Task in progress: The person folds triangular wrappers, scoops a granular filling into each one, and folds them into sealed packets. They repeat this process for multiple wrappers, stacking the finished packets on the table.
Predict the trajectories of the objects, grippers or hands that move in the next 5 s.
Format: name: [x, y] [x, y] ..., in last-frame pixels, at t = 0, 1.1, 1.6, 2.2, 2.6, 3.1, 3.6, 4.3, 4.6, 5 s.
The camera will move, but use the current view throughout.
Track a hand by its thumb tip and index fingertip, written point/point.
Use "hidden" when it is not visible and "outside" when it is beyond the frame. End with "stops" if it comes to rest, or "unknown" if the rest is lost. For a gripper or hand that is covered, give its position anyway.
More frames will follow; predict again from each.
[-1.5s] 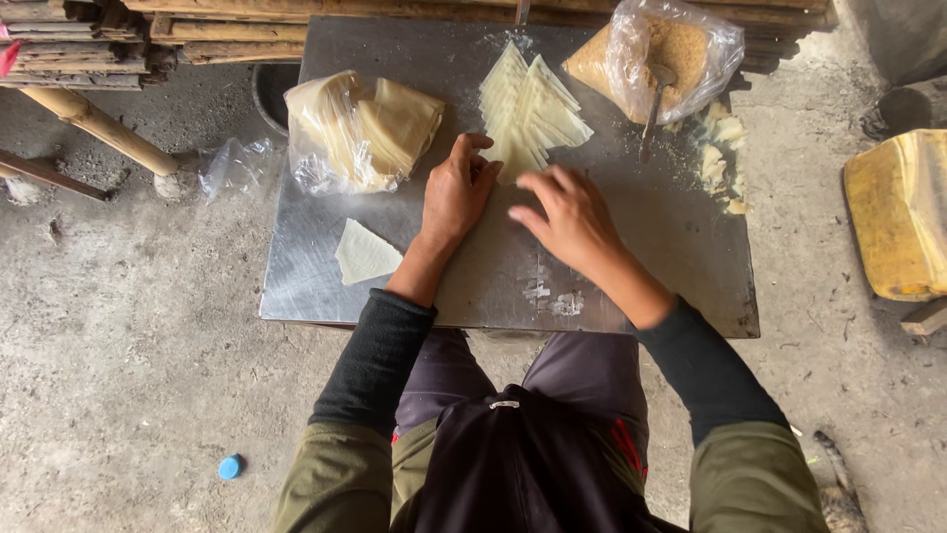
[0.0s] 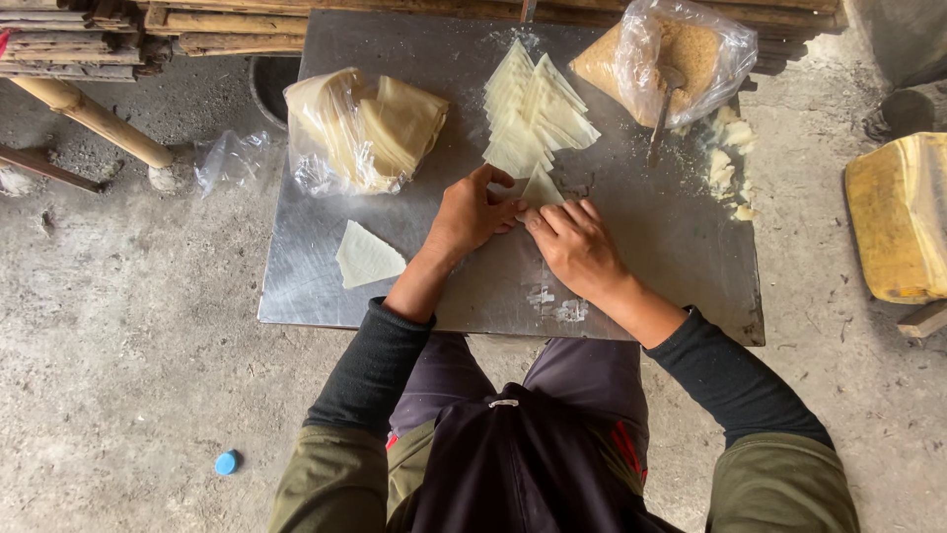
triangular pastry wrapper: [540, 192] [547, 214] [548, 215] [544, 215] stops
metal spoon: [663, 110] [718, 78] [744, 85] [680, 146] [605, 207] [592, 213] [665, 170] [660, 114] stops
left hand: [521, 200]/[509, 185] [524, 220]/[517, 200] [524, 220]/[517, 202] [519, 217]/[513, 203] [514, 221]/[511, 203] [513, 220]/[510, 204] [512, 218]/[511, 203] [520, 214]/[518, 202] [523, 218]/[519, 204] [523, 220]/[523, 210]
right hand: [534, 233]/[531, 218] [738, 91]/[732, 86] [798, 90]/[785, 89] [757, 151]/[745, 155] [658, 215]/[646, 207] [643, 237]/[635, 226] [732, 193]/[721, 184] [673, 164]/[673, 132] [582, 242]/[574, 223] [569, 232]/[558, 225]

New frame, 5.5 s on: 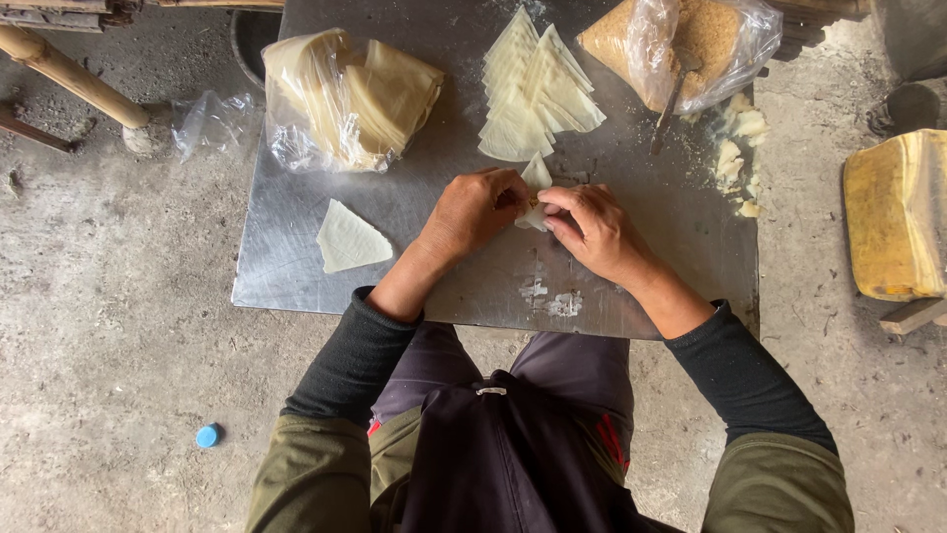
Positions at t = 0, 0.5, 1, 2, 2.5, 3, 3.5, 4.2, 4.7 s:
left hand: [522, 206]/[521, 196] [522, 223]/[527, 205] [526, 225]/[531, 205] [524, 205]/[527, 195] [525, 193]/[520, 180] [522, 212]/[521, 198] [523, 202]/[510, 201] [524, 197]/[517, 188] [524, 191]/[521, 183]
right hand: [545, 221]/[545, 193] [541, 239]/[539, 225] [546, 226]/[541, 219] [551, 207]/[553, 201] [534, 224]/[536, 211] [540, 224]/[544, 202] [538, 214]/[541, 195] [537, 204]/[544, 193] [542, 202]/[546, 188]

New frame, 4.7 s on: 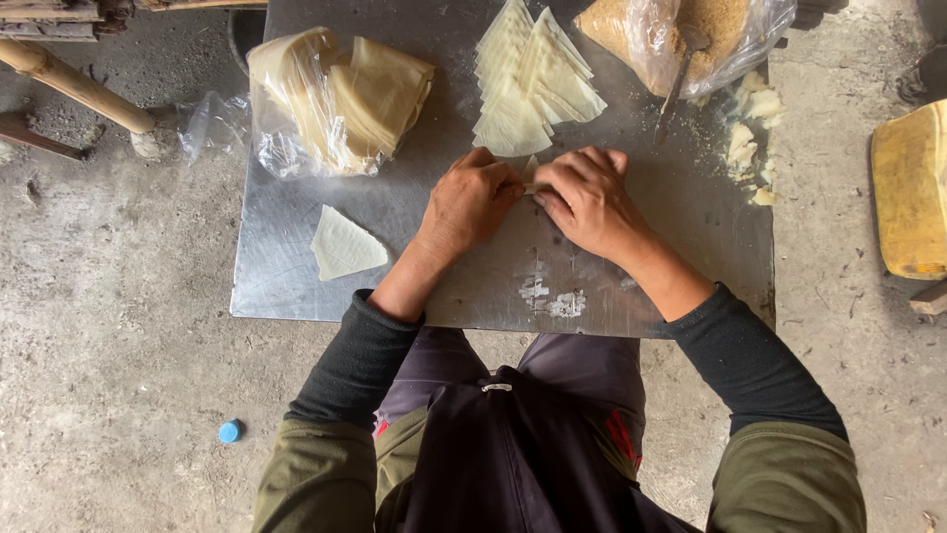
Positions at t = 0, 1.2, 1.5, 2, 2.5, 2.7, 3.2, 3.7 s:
triangular pastry wrapper: [530, 182] [521, 190] [524, 179] [533, 186] [517, 382] [515, 319] hidden hidden
left hand: [517, 188]/[513, 179] [512, 194]/[515, 172] [513, 184]/[515, 166] [522, 188]/[523, 169] [479, 151]/[463, 141] [474, 148]/[459, 138] [473, 141]/[460, 134] [483, 147]/[471, 125]
right hand: [537, 198]/[540, 184] [529, 222]/[532, 174] [522, 213]/[526, 150] [538, 191]/[540, 177] [522, 391]/[519, 379] [522, 324]/[525, 318] [529, 386]/[517, 373] [561, 127]/[559, 106]

